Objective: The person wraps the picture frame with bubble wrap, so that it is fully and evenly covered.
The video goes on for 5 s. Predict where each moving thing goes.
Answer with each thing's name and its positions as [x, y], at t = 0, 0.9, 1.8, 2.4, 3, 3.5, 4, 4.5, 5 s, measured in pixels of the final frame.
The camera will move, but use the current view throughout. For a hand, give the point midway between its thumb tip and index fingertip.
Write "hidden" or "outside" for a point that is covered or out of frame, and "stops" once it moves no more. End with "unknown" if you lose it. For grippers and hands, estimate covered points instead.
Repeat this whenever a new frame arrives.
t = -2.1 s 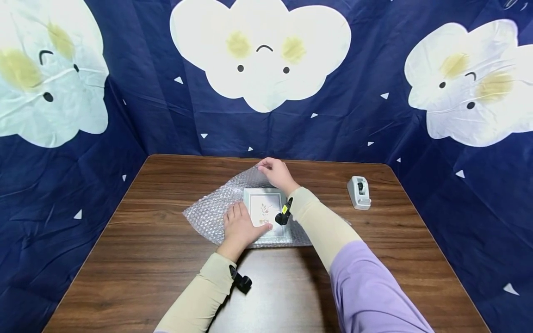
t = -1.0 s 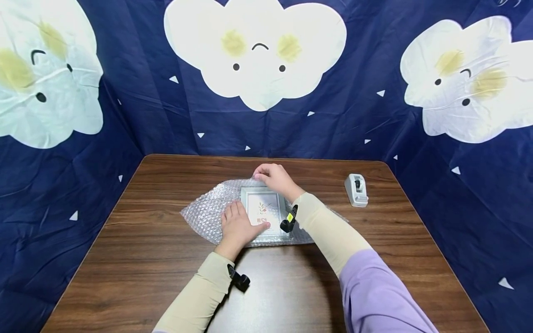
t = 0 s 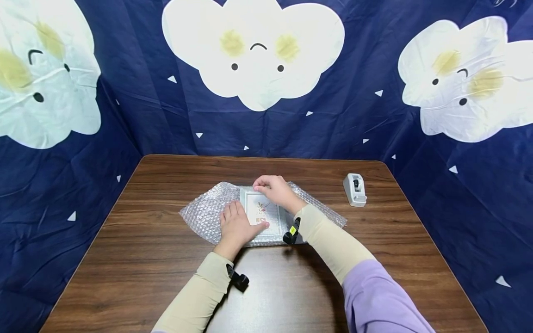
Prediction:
right hand: [246, 188] [247, 206] [251, 211] [249, 210] [249, 211] [249, 211] [251, 205] [253, 208] [259, 201]

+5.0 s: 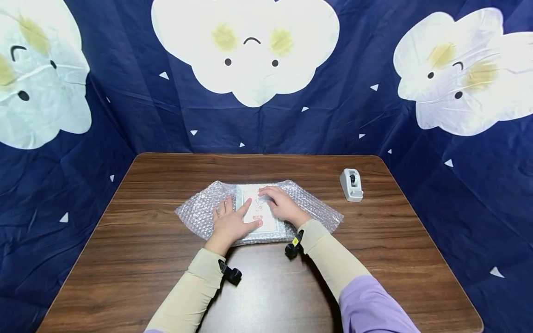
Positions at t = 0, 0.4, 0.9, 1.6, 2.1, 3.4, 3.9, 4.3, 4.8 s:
right hand: [256, 199] [249, 210] [252, 211] [263, 189] [290, 189] [332, 218] [331, 220] [331, 215] [334, 210]

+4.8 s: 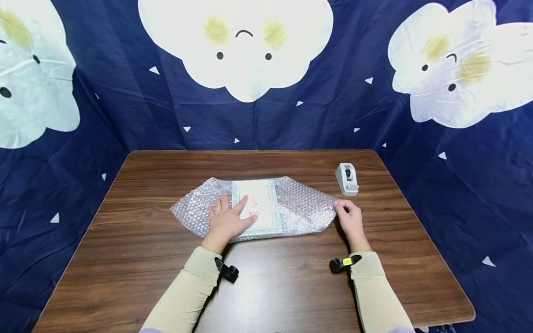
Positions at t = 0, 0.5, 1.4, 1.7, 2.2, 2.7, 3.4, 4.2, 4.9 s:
clear bubble wrap sheet: [256, 207] [255, 207] [246, 208] stops
right hand: [329, 205] [330, 201] [284, 185] [256, 189] [243, 194] [245, 199] [245, 204] [244, 205] [251, 198]

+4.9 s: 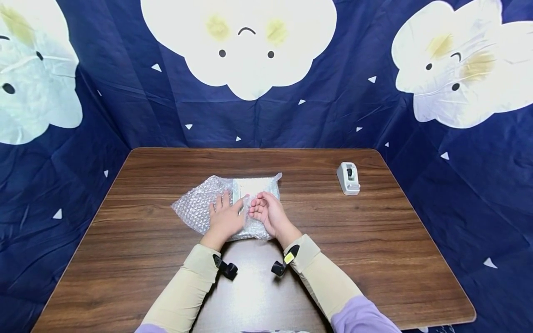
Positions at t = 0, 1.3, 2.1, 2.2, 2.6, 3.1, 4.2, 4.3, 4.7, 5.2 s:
right hand: [252, 196] [255, 191] [275, 178] [272, 181] [259, 201] [253, 200] [272, 183] [274, 179] [269, 179] [268, 179]

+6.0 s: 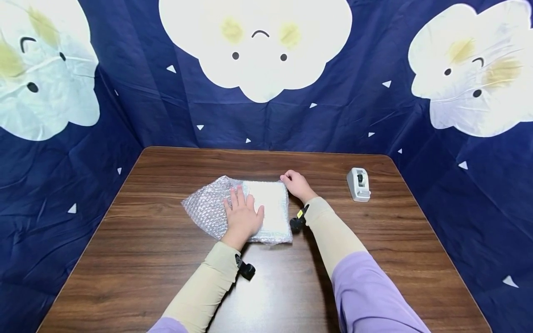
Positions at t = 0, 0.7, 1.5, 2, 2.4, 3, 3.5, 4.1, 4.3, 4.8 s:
right hand: [276, 179] [284, 173] [270, 194] [269, 217] [272, 209] [265, 216] [264, 204] stops

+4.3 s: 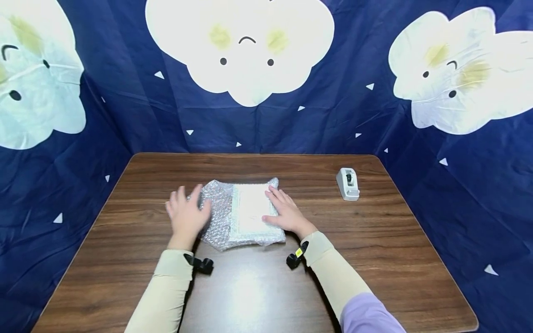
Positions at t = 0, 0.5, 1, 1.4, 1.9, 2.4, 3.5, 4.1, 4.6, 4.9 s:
clear bubble wrap sheet: [240, 214] [237, 213] [236, 213] [236, 214] [236, 213] [237, 213] [244, 211] [250, 212] stops
left hand: [196, 194] [170, 209] [175, 207] [178, 206] [178, 203] [181, 205] [202, 194] [224, 192] [240, 200] [245, 204]

